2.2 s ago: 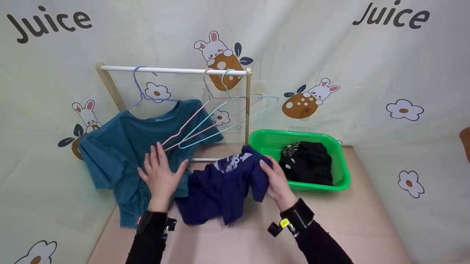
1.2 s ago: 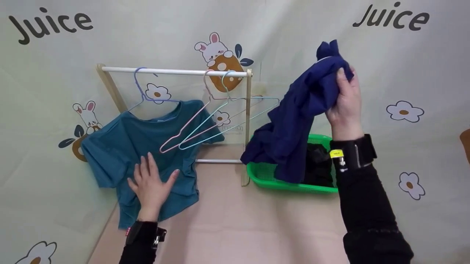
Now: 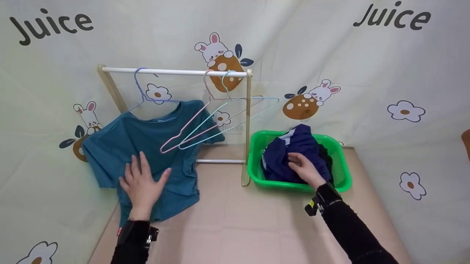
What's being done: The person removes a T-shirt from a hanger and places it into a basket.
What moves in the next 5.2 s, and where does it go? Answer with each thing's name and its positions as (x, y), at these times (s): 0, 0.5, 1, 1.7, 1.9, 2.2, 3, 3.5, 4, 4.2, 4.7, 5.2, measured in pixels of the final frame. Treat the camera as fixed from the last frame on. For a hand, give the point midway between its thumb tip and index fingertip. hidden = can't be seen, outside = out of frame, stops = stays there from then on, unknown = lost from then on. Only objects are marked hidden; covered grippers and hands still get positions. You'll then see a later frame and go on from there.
teal T-shirt: (148, 150) (148, 150) (148, 150) (148, 150) (148, 150) (157, 156) (166, 159) (175, 169) (179, 178) (179, 183) (186, 188) (201, 192)
purple-blue clothes hanger: (145, 103) (145, 103) (145, 103) (145, 103) (145, 103) (148, 104) (156, 106) (159, 129) (159, 149) (162, 157) (179, 170) (203, 174)
right hand: (287, 161) (293, 164) (295, 170) (298, 179) (300, 182) (300, 185) (296, 185) (294, 185) (291, 185) (289, 185) (276, 183) (258, 190)

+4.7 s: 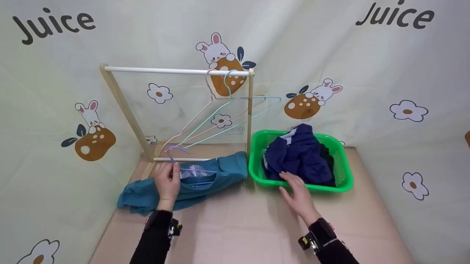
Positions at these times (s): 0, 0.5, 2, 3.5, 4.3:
teal T-shirt: (185, 186) (200, 191) (221, 193) (227, 195) (226, 196)
purple-blue clothes hanger: (180, 169) (203, 174) (211, 170) (228, 153) (218, 145)
left hand: (174, 169) (196, 173) (208, 168) (214, 150) (199, 143)
right hand: (277, 183) (258, 190) (282, 177) (270, 182) (270, 184)

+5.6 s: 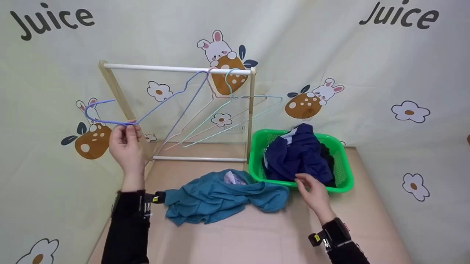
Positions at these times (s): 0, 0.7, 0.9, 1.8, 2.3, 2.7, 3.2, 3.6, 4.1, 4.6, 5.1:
teal T-shirt: (222, 197) (222, 197) (222, 197) (222, 197) (222, 197) (222, 197) (222, 197) (222, 197) (221, 200) (221, 201) (237, 187)
purple-blue clothes hanger: (149, 126) (156, 120) (162, 114) (184, 107) stops
left hand: (131, 125) (140, 115) (148, 108) (172, 102) (175, 107) (176, 113) (170, 125) (165, 137) (163, 151) (170, 168) (178, 178)
right hand: (293, 180) (298, 178) (297, 177) (291, 181) (267, 188) (248, 195) (238, 201) (236, 203) (240, 207) (242, 196) (253, 160)

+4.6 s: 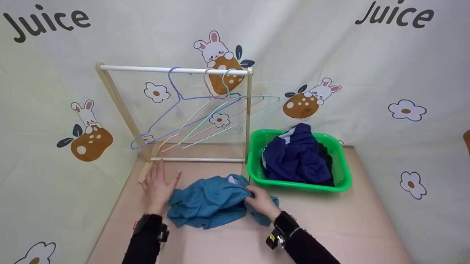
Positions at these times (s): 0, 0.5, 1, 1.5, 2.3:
teal T-shirt: (219, 201) (235, 187) (281, 132) (302, 151) (306, 158)
left hand: (168, 168) (176, 179) (189, 184) (194, 185) (199, 186)
right hand: (240, 196) (251, 160) (303, 110) (304, 138) (293, 171)

